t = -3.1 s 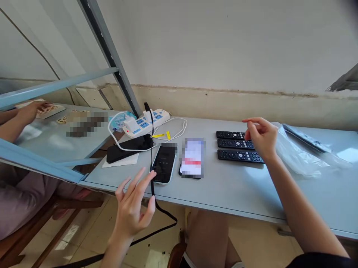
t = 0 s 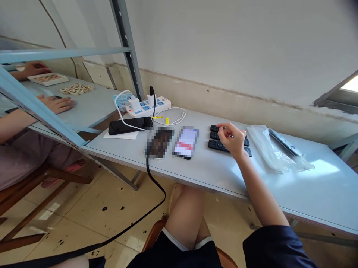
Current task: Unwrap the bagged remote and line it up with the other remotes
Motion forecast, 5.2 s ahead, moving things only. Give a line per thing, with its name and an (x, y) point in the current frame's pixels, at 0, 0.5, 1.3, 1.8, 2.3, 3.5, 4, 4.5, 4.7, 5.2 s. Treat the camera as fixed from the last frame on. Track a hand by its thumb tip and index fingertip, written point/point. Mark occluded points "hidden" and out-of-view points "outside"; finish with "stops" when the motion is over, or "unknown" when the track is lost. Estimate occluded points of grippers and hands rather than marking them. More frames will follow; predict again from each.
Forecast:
right hand: (221, 128)/(215, 129) (167, 151)/(162, 133) (159, 158)/(155, 140) (156, 155)/(158, 135) (179, 132)/(177, 118) (212, 124)/(207, 124) (213, 126)/(208, 126) (258, 131)/(257, 129) (286, 146)/(283, 146) (260, 160)/(258, 157)

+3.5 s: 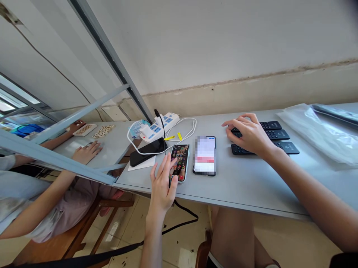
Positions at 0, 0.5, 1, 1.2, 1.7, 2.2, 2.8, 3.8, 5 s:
black remote control: (337, 115) (337, 115) (337, 115) (337, 115) (337, 115) (337, 115) (337, 115) (355, 117) (227, 163)
clear plastic sleeve bag: (341, 117) (341, 117) (341, 117) (341, 117) (341, 117) (341, 117) (341, 117) outside (239, 159)
left hand: (174, 175)/(170, 153) (163, 182)/(169, 178) (181, 241)/(191, 253) (189, 265)/outside outside outside outside outside (234, 176)/(217, 154)
right hand: (229, 128)/(223, 129) (231, 129)/(224, 130) (299, 116)/(295, 114) outside/(352, 125) (317, 154)/(312, 149) (344, 165)/(336, 148) outside outside (292, 148)/(268, 147)

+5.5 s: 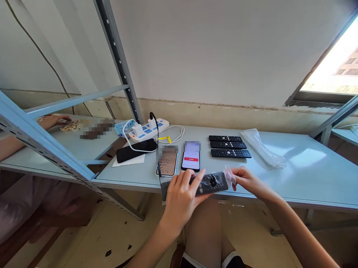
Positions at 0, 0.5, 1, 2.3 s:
black remote control: (200, 185) (192, 195) (186, 195) (231, 162)
clear plastic sleeve bag: (207, 183) (200, 192) (195, 193) (232, 206)
left hand: (207, 187)/(203, 170) (198, 194)/(199, 177) (188, 189)/(194, 178) (216, 195)/(222, 196)
right hand: (226, 176)/(228, 189) (218, 191)/(223, 201) (212, 195)/(211, 200) (248, 160)/(250, 162)

